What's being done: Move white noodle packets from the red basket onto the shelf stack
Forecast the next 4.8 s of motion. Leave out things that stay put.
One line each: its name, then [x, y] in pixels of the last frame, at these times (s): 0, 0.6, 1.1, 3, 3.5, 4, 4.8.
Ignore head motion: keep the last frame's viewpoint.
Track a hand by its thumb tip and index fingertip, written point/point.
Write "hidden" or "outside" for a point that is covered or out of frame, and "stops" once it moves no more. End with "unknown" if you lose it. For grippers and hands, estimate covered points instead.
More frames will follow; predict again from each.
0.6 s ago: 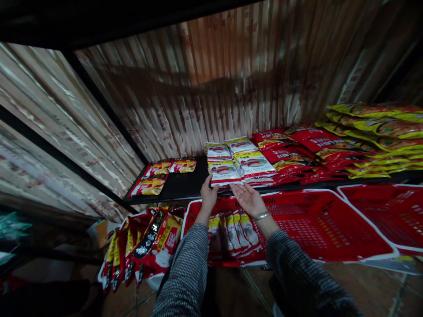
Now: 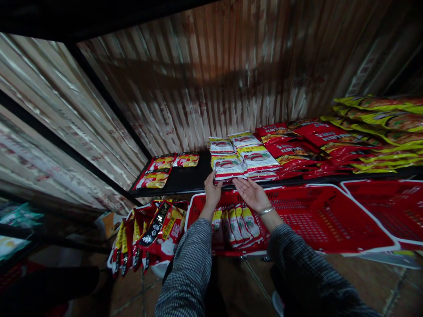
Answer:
white noodle packet with yellow top: [217, 226] [217, 226] [217, 226] [207, 225] [233, 227] [247, 231] [244, 220]
left hand: [220, 183]/[216, 171] [222, 186]/[222, 175] [223, 186]/[222, 173] [209, 224]/[205, 211] [222, 219]/[221, 209] [227, 203]/[226, 204] [231, 198]/[230, 198]

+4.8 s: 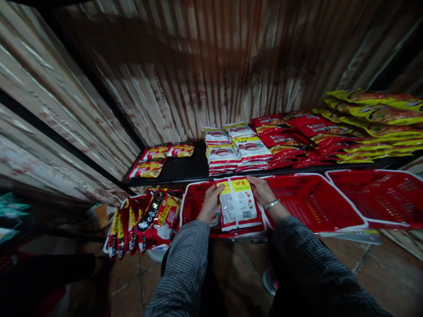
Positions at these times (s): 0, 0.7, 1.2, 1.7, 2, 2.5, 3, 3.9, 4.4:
white noodle packet with yellow top: [237, 203] [240, 196] [232, 190] [230, 189] [236, 182] [239, 185] [243, 179] [231, 190] [251, 201]
left hand: [225, 185]/[224, 185] [230, 186]/[228, 185] [222, 183]/[220, 183] [219, 182]/[218, 181] [230, 191]/[227, 187] [233, 193]/[230, 187] [240, 199]/[235, 192] [231, 192]/[225, 187] [242, 202]/[239, 195]
right hand: [245, 176]/[244, 179] [246, 181]/[244, 183] [242, 186]/[239, 186] [243, 191]/[238, 191] [247, 188]/[243, 187] [248, 188]/[246, 185] [253, 185]/[249, 180] [234, 205]/[230, 191] [256, 177]/[253, 180]

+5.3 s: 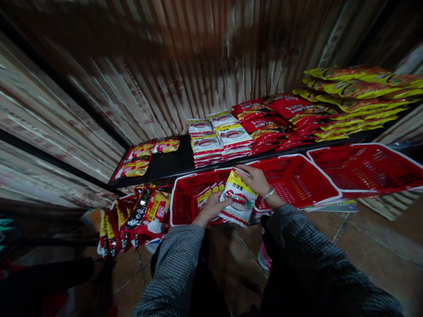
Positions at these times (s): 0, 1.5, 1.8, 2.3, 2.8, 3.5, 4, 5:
white noodle packet with yellow top: [238, 199] [223, 182] [225, 183] [221, 180] [225, 173] [223, 174] [219, 187] [214, 194]
left hand: [233, 201]/[232, 196] [217, 186]/[215, 182] [219, 188]/[217, 184] [214, 184]/[213, 180] [222, 192]/[220, 189] [219, 189]/[219, 189] [213, 184]/[212, 182] [190, 176]/[196, 179]
right hand: [236, 172]/[236, 169] [235, 171]/[233, 173] [236, 168]/[234, 170] [231, 177]/[228, 176] [234, 176]/[231, 172] [233, 177]/[231, 173] [230, 186]/[226, 181] [228, 197]/[222, 193]

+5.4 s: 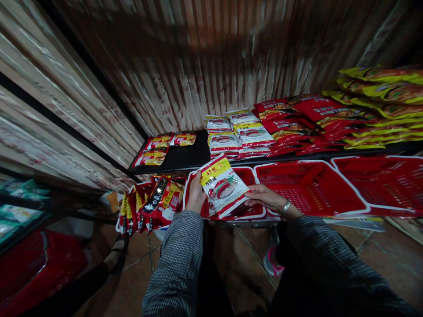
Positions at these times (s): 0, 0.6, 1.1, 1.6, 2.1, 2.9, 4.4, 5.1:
white noodle packet with yellow top: [224, 187] [234, 196] [235, 199] [238, 196] [239, 198] [262, 222] [244, 203] [231, 187]
left hand: [201, 170]/[206, 170] [213, 173]/[218, 177] [214, 175]/[220, 178] [237, 201]/[229, 189] [239, 203]/[232, 191] [262, 230]/[256, 214] unknown
right hand: [244, 196]/[241, 196] [246, 186]/[240, 187] [241, 185]/[238, 186] [248, 173]/[247, 176] [248, 171]/[249, 174] [246, 185]/[247, 190] [259, 175]/[257, 179] [244, 173]/[242, 174]

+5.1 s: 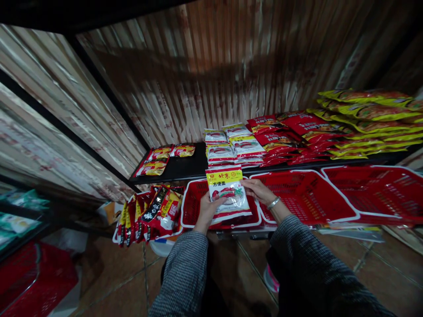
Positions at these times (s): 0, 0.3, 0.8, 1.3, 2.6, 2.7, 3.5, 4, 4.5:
white noodle packet with yellow top: [227, 195] [224, 189] [223, 190] [225, 192] [220, 181] [221, 178] [227, 185] [217, 176] [216, 178]
left hand: [228, 198]/[221, 192] [224, 194]/[217, 188] [216, 187]/[216, 185] [217, 188]/[217, 187] [220, 193]/[216, 187] [221, 193]/[217, 186] [221, 197]/[220, 191] [213, 188]/[212, 182] [212, 185]/[212, 181]
right hand: [239, 181]/[238, 182] [236, 179]/[234, 180] [235, 184]/[233, 183] [235, 181]/[233, 181] [233, 188]/[229, 185] [234, 188]/[229, 184] [238, 197]/[237, 193] [229, 184]/[228, 181] [229, 186]/[226, 182]

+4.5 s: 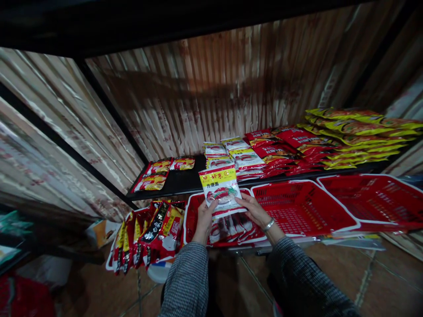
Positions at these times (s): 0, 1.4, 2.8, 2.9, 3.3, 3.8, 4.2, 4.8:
white noodle packet with yellow top: [222, 192] [224, 184] [232, 191] [234, 189] [238, 189] [238, 188] [234, 190] [225, 185]
left hand: [219, 200]/[217, 195] [221, 198]/[218, 194] [228, 198]/[225, 195] [231, 200]/[228, 197] [234, 204]/[231, 200] [234, 204]/[231, 200] [229, 199]/[227, 197] [222, 194]/[221, 193]
right hand: [235, 200]/[232, 196] [237, 193]/[233, 192] [240, 194]/[237, 191] [242, 191]/[240, 189] [244, 192]/[240, 188] [243, 194]/[241, 189] [241, 195]/[237, 190] [241, 194]/[237, 193]

